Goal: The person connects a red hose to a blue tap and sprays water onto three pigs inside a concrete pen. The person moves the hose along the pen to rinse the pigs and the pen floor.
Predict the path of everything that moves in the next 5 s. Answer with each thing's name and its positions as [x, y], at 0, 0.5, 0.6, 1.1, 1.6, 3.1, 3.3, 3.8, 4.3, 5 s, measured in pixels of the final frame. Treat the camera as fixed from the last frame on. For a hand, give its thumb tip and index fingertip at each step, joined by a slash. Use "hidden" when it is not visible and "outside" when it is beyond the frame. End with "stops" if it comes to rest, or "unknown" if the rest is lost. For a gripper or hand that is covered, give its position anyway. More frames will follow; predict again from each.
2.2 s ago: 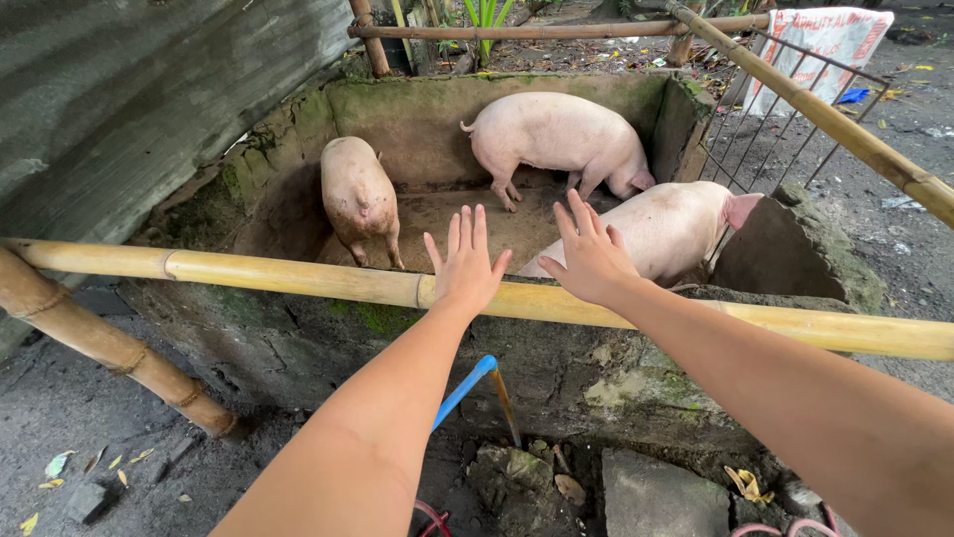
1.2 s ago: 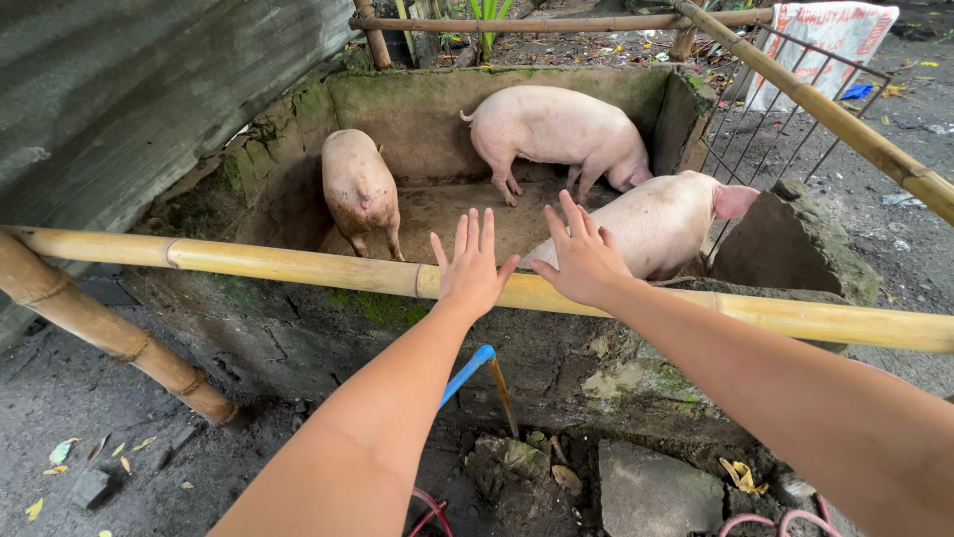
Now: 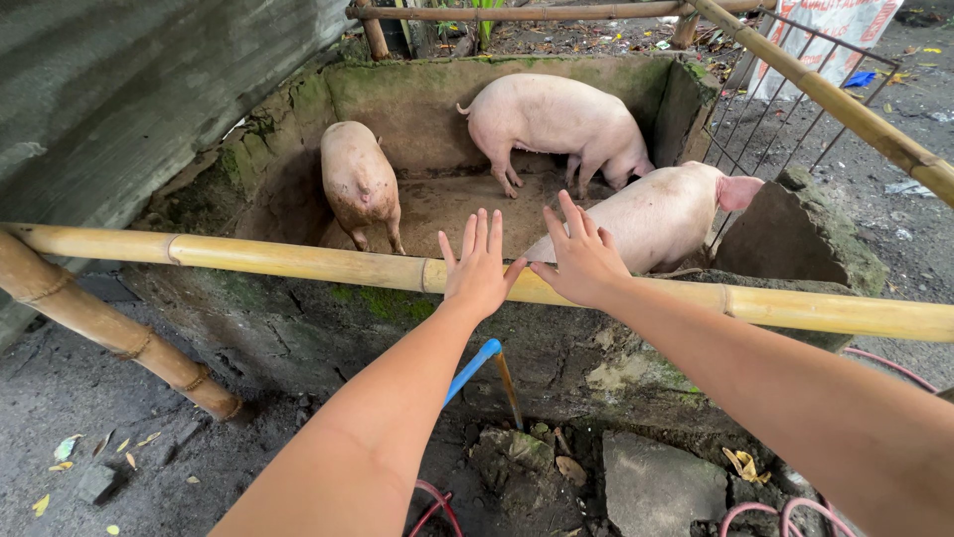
white tap handle: hidden [392, 458] [392, 458] [392, 458] [392, 458] [398, 419] [400, 425] [404, 422] [378, 448] hidden
left hand: [525, 260]/[495, 213] [469, 313]/[453, 298] [439, 331]/[423, 321] [362, 431]/[366, 436] [346, 454]/[349, 454] [373, 466]/[371, 461] [376, 468]/[374, 463] [381, 472]/[378, 466] [408, 444]/[408, 424] [389, 427]/[391, 414]
right hand: [533, 270]/[549, 208] [507, 318]/[516, 259] [498, 336]/[502, 282] [464, 394]/[453, 357] [423, 417]/[414, 383] [440, 433]/[433, 407] [447, 436]/[439, 419] [454, 436]/[438, 410] [438, 449]/[410, 432] [422, 440]/[399, 413]

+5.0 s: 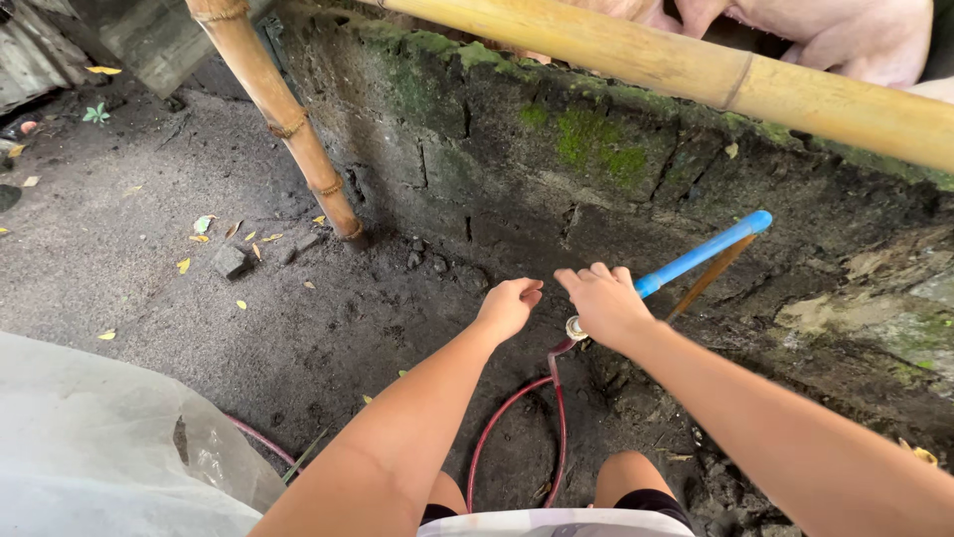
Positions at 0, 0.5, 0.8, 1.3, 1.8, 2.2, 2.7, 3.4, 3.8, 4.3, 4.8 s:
red hose: [486, 431] [486, 431] [486, 431] [486, 431] [486, 431] [482, 432] [478, 441] [427, 410] [458, 351] [634, 320] [816, 303]
left hand: [536, 294]/[538, 282] [547, 305]/[550, 303] [554, 308]/[555, 307] [492, 338]/[491, 343] [470, 408]/[466, 405] [485, 446]/[479, 441] [491, 476]/[483, 471] [436, 459]/[439, 458] [490, 442]/[472, 419] [591, 496]/[556, 443] [679, 475]/[653, 411]
right hand: [586, 313]/[564, 279] [568, 297]/[567, 296] [565, 298]/[566, 301] [498, 348]/[490, 341] [492, 380]/[480, 372] [500, 383]/[479, 366] [506, 386]/[488, 369] [479, 380]/[482, 345] [501, 270]/[548, 231] [649, 174]/[671, 154] [826, 154]/[845, 134]

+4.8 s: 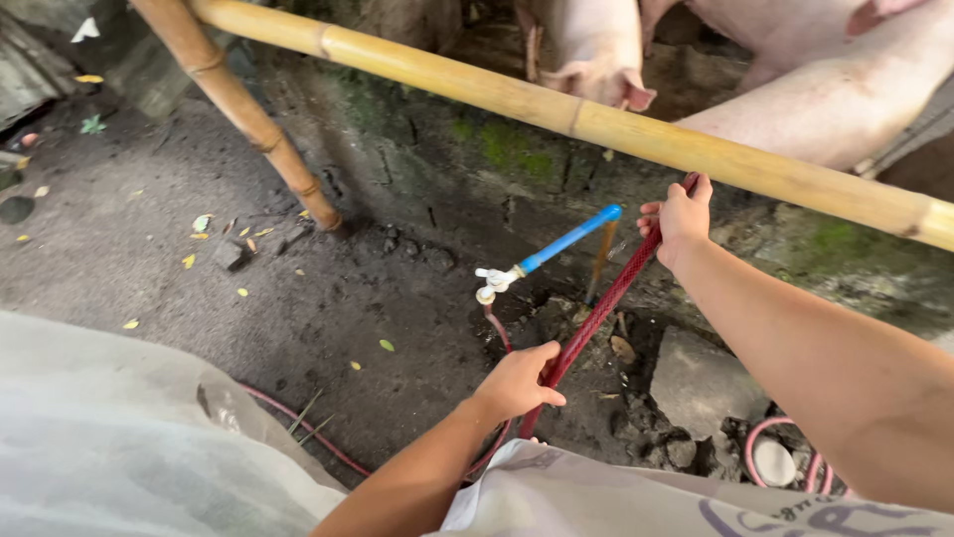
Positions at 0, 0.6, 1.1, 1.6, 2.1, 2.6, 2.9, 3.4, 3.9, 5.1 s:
red hose: [601, 309] [648, 310] [644, 324] [723, 363] [864, 458] outside outside [868, 349] [840, 329] [810, 132]
left hand: [561, 405]/[548, 368] [585, 422]/[578, 382] [589, 437]/[597, 384] [632, 460]/[632, 417] [697, 505]/[702, 467] outside/[757, 491] [782, 507]/[749, 453] [750, 462]/[717, 418] [754, 454]/[728, 420] [741, 247]/[720, 252]
right hand: [675, 190]/[694, 172] [699, 157]/[705, 151] [696, 165]/[700, 156] [822, 223]/[831, 223] outside outside outside [841, 129]/[840, 121] [809, 131]/[810, 126] [710, 77]/[708, 76]

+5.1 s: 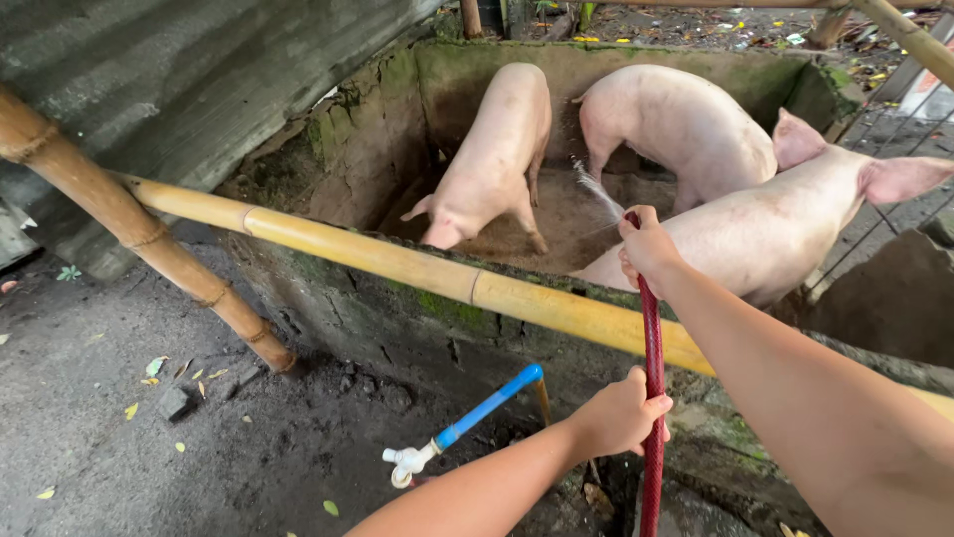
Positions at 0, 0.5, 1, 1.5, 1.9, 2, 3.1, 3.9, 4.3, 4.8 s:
red hose: [653, 336] [604, 301] [557, 279] [571, 290] [598, 299] [604, 307] [579, 315] [554, 318] [551, 301] [546, 281]
left hand: [668, 401]/[653, 402] [620, 350]/[611, 355] [577, 328]/[571, 336] [596, 336]/[588, 341] [624, 352]/[613, 360] [630, 356]/[618, 365] [601, 369]/[591, 377] [578, 369]/[569, 376] [570, 351]/[560, 361] [562, 321]/[554, 337]
right hand: [621, 223]/[621, 221] [561, 196]/[560, 193] [507, 183]/[506, 177] [503, 199]/[499, 196] [537, 205]/[535, 203] [546, 205]/[544, 201] [535, 214]/[537, 209] [500, 230]/[502, 230] [511, 216]/[519, 213] [512, 189]/[517, 189]

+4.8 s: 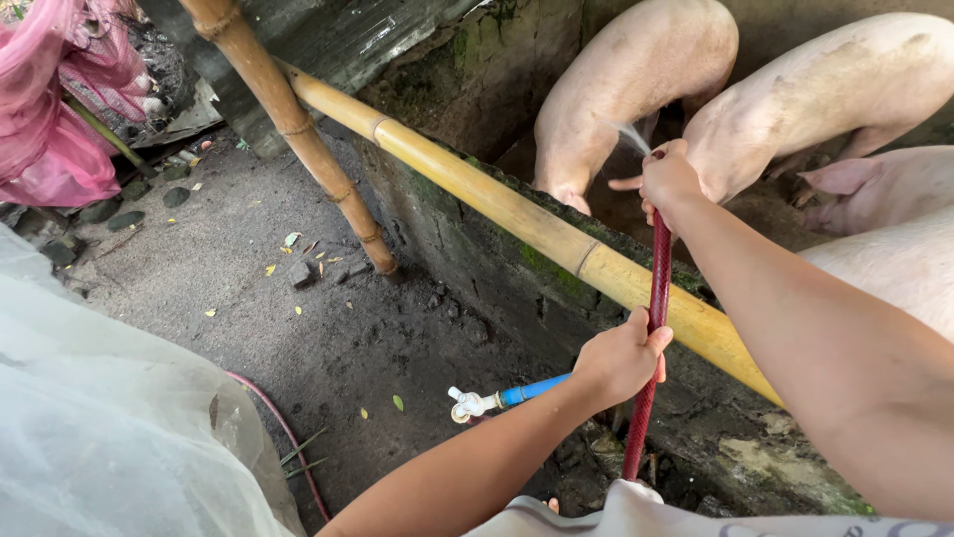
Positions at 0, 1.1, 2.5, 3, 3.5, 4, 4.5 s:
red hose: [660, 276] [686, 253] [677, 282] [668, 287] [667, 287] [657, 280] [650, 274]
left hand: [668, 330]/[651, 342] [707, 307]/[689, 322] [696, 331]/[683, 345] [689, 338]/[673, 354] [684, 339]/[668, 355] [685, 335]/[669, 347] [679, 328]/[664, 343]
right hand: [650, 158]/[656, 158] [650, 154]/[653, 152] [656, 191]/[657, 187] [648, 206]/[648, 203] [651, 199]/[653, 194] [616, 180]/[614, 181] [601, 170]/[601, 170]

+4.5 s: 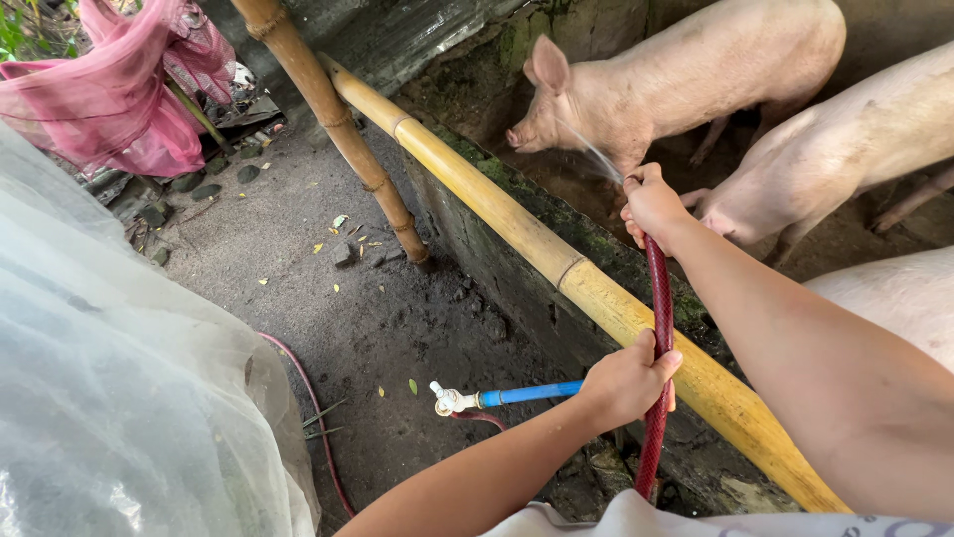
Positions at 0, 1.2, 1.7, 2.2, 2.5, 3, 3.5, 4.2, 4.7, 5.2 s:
red hose: [662, 294] [651, 291] [640, 283] [635, 281] [654, 274] [663, 270] [674, 262] [687, 259] [710, 263] [717, 262]
left hand: [678, 354]/[663, 367] [667, 348]/[652, 361] [654, 339]/[639, 354] [649, 337]/[636, 351] [656, 333]/[643, 348] [665, 332]/[650, 345] [676, 325]/[659, 337] [687, 320]/[669, 335] [700, 323]/[683, 339] [703, 323]/[686, 340]
right hand: [627, 182]/[628, 182] [620, 174]/[623, 172] [610, 163]/[610, 162] [604, 162]/[604, 161] [654, 160]/[661, 157] [666, 152]/[670, 147] [675, 137]/[679, 136] [692, 132]/[696, 132] [745, 142]/[749, 145] [753, 138]/[757, 140]

